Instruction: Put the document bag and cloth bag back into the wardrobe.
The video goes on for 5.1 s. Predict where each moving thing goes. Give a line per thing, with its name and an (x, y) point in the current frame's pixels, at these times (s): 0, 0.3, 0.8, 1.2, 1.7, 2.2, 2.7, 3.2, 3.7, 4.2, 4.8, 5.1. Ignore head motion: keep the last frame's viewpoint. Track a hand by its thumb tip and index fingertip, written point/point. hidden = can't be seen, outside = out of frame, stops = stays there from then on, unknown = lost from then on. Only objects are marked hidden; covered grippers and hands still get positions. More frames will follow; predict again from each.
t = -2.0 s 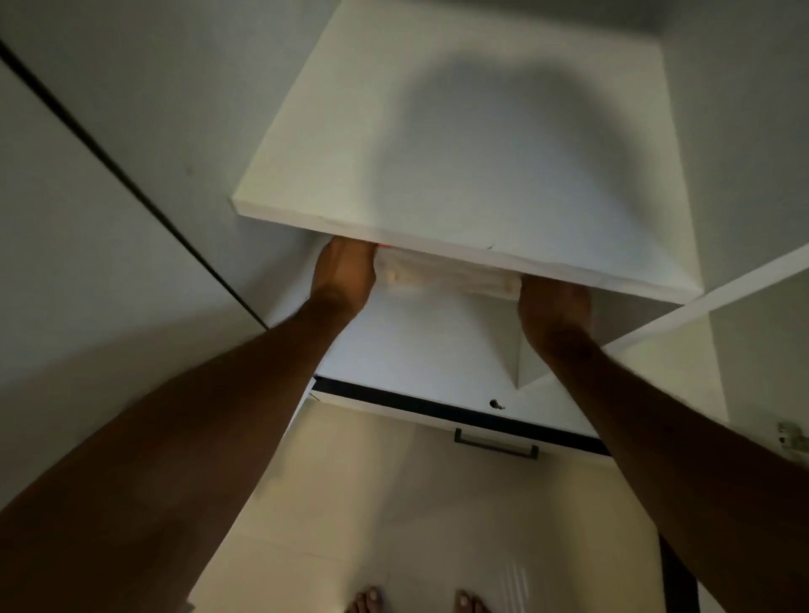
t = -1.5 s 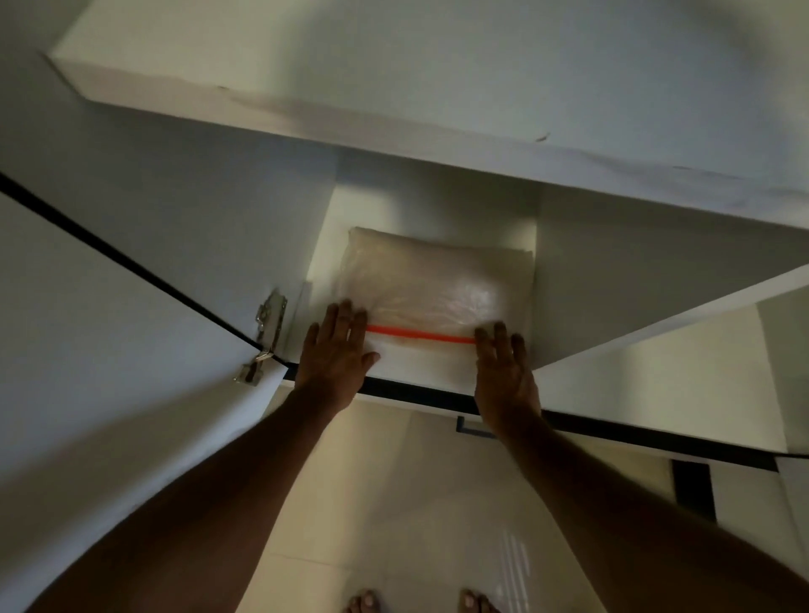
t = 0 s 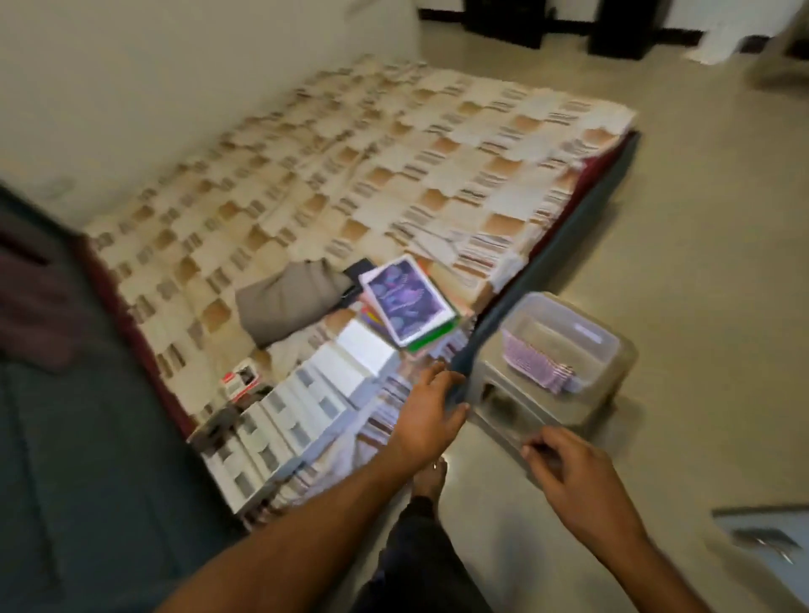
folded beige cloth bag: (291, 301) (291, 301) (286, 289) (290, 294) (255, 224) (402, 285) outside outside outside outside outside outside
left hand: (469, 403)/(464, 376) (336, 334)/(328, 330) (252, 302)/(238, 309) (258, 297)/(248, 302) (237, 206)/(228, 196) (371, 235)/(369, 214) (721, 520)/outside outside outside outside outside outside
right hand: (525, 458)/(521, 456) (391, 366)/(385, 363) (322, 324)/(310, 316) (327, 331)/(317, 322) (282, 234)/(297, 180) (419, 332)/(446, 293) outside outside outside unknown

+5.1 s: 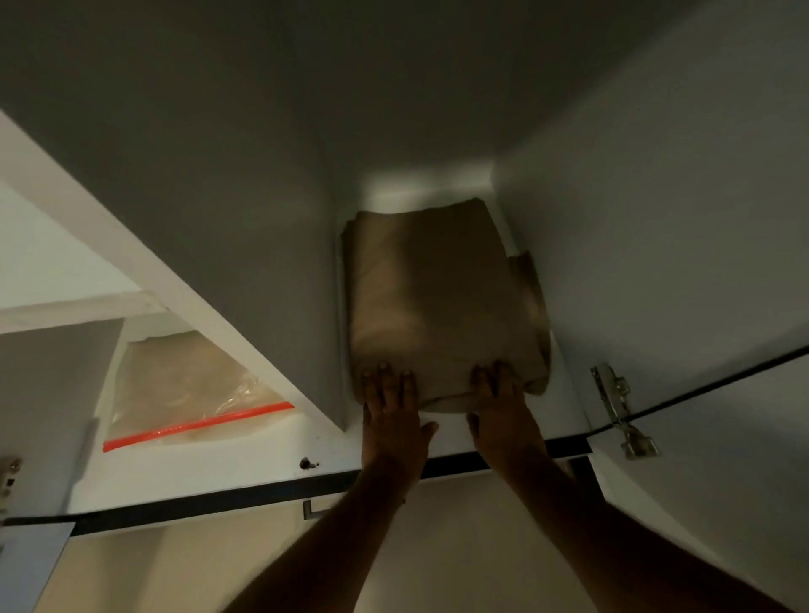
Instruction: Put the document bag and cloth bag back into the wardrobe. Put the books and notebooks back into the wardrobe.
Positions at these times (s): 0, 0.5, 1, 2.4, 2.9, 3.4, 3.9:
folded beige cloth bag: (440, 303) (430, 270) hidden hidden hidden hidden hidden
left hand: (432, 411)/(402, 359) (423, 375)/(406, 334) unknown
right hand: (467, 424)/(480, 367) (455, 360)/(461, 355) unknown

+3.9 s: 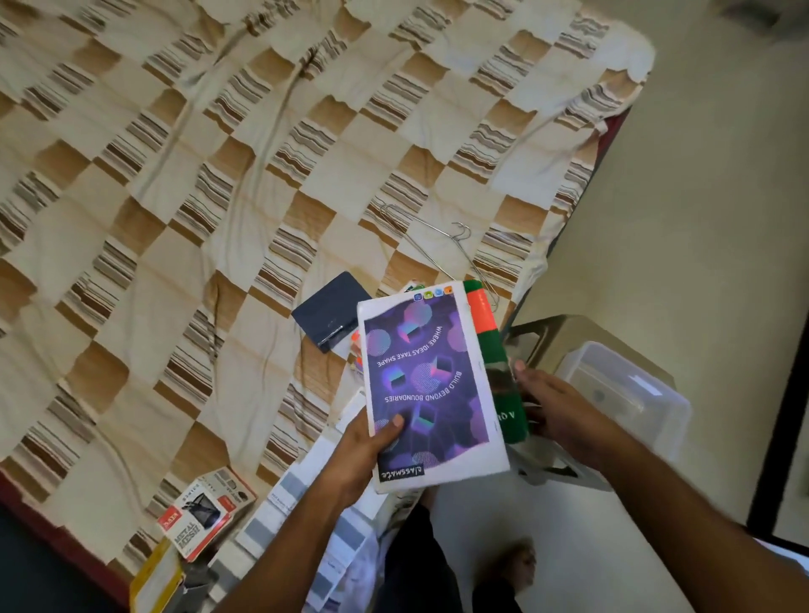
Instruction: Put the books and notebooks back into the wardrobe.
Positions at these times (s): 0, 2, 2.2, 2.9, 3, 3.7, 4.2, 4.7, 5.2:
purple Classmate notebook: (427, 386) outside outside (486, 421) (466, 389) (448, 365) (438, 363) (444, 363) (451, 346)
green and red WHY book: (496, 367) outside outside (694, 545) (683, 500) (643, 437) (626, 416) (626, 405) (684, 449)
green mountain biking notebook: hidden (403, 307) (403, 307) (403, 307) (403, 307) (403, 307) (401, 308) (411, 320) (422, 276)
left hand: (404, 421)/(402, 406) outside outside (425, 423)/(421, 398) (417, 389)/(412, 370) (403, 345)/(383, 331) (394, 349)/(365, 339) (402, 357)/(377, 361) (420, 332)/(395, 331)

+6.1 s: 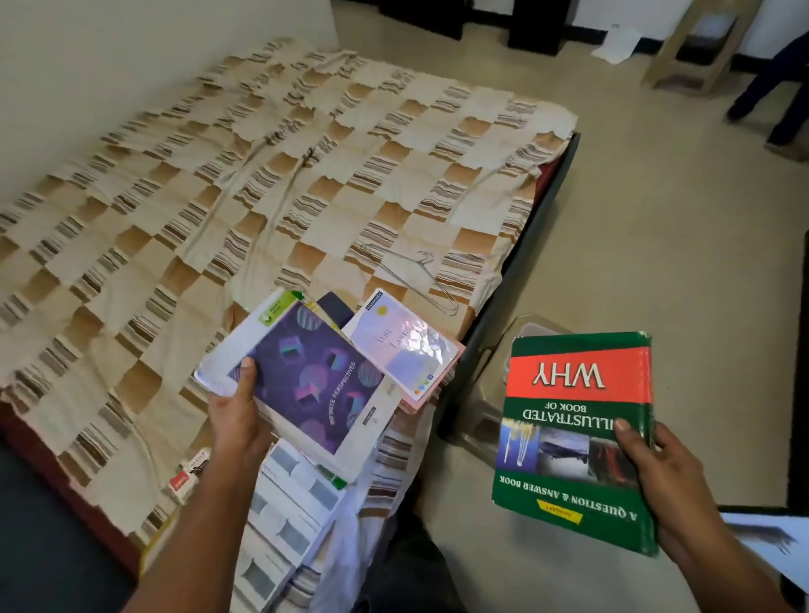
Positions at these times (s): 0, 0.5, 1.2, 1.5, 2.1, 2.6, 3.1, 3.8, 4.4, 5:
purple Classmate notebook: (307, 379) (327, 365) (348, 375) (383, 357) (476, 309) (497, 309) (661, 343) outside hidden hidden
green and red WHY book: (578, 436) (491, 320) (459, 265) (453, 270) (453, 270) (453, 270) (453, 270) (453, 270) hidden hidden
green mountain biking notebook: (307, 301) (334, 325) (326, 364) (374, 348) hidden hidden (518, 470) outside outside outside
pastel lavender Classmate notebook: (402, 344) (402, 344) (402, 344) (402, 344) (408, 378) (403, 380) (499, 363) (756, 570) outside outside
left hand: (255, 360)/(249, 354) (289, 341)/(288, 343) (304, 363)/(298, 364) (339, 341)/(341, 345) (386, 332)/(380, 346) (396, 342)/(371, 355) (519, 318)/(515, 312) outside outside outside
right hand: (615, 424)/(609, 416) (507, 299)/(507, 301) (465, 281)/(460, 281) (411, 287)/(411, 298) (485, 302)/(490, 295) (517, 303)/(522, 293) (702, 353)/(696, 330) outside unknown

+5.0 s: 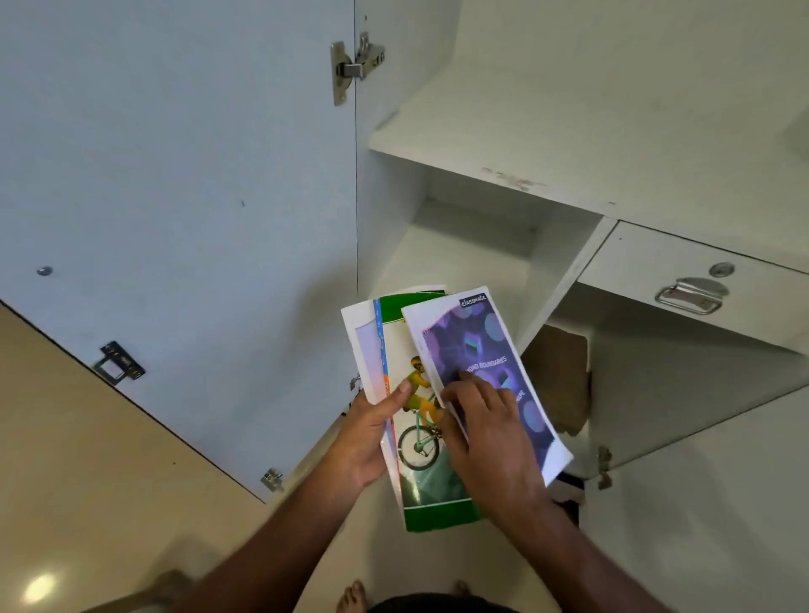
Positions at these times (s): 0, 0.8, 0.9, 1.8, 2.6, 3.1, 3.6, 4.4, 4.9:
purple Classmate notebook: (487, 373) (514, 421) (511, 425) (511, 410) (416, 432) (459, 410) (447, 382) (433, 270) (404, 237)
green mountain biking notebook: (423, 417) (432, 406) (436, 406) (438, 418) (606, 369) (546, 391) (448, 254) (418, 214) (378, 200)
pastel lavender Classmate notebook: (367, 354) (387, 339) (399, 345) (406, 386) (399, 298) (390, 303) (381, 308) (389, 267) (374, 232)
left hand: (420, 387)/(419, 376) (438, 380)/(440, 365) (448, 389)/(449, 371) (434, 370)/(425, 358) (371, 387)/(387, 384) (423, 364)/(423, 344) (416, 350)/(409, 330) (412, 271)/(402, 257) (392, 235)/(378, 234)
right hand: (444, 408)/(443, 398) (523, 383)/(526, 376) (522, 390)/(523, 387) (525, 377)/(526, 366) (682, 316)/(655, 322) (543, 344)/(518, 340) (477, 342)/(481, 338) (442, 249)/(447, 232) (412, 214)/(412, 216)

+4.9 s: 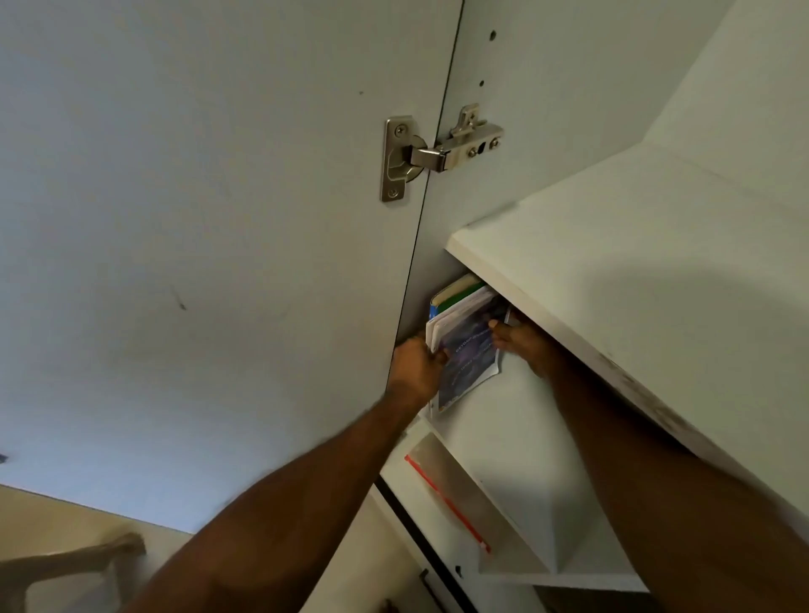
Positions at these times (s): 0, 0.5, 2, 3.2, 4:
purple Classmate notebook: (468, 351) (467, 334) hidden hidden hidden
left hand: (448, 349)/(435, 337) (441, 358)/(427, 361) outside outside outside
right hand: (492, 326)/(495, 323) (454, 367)/(468, 367) outside outside outside

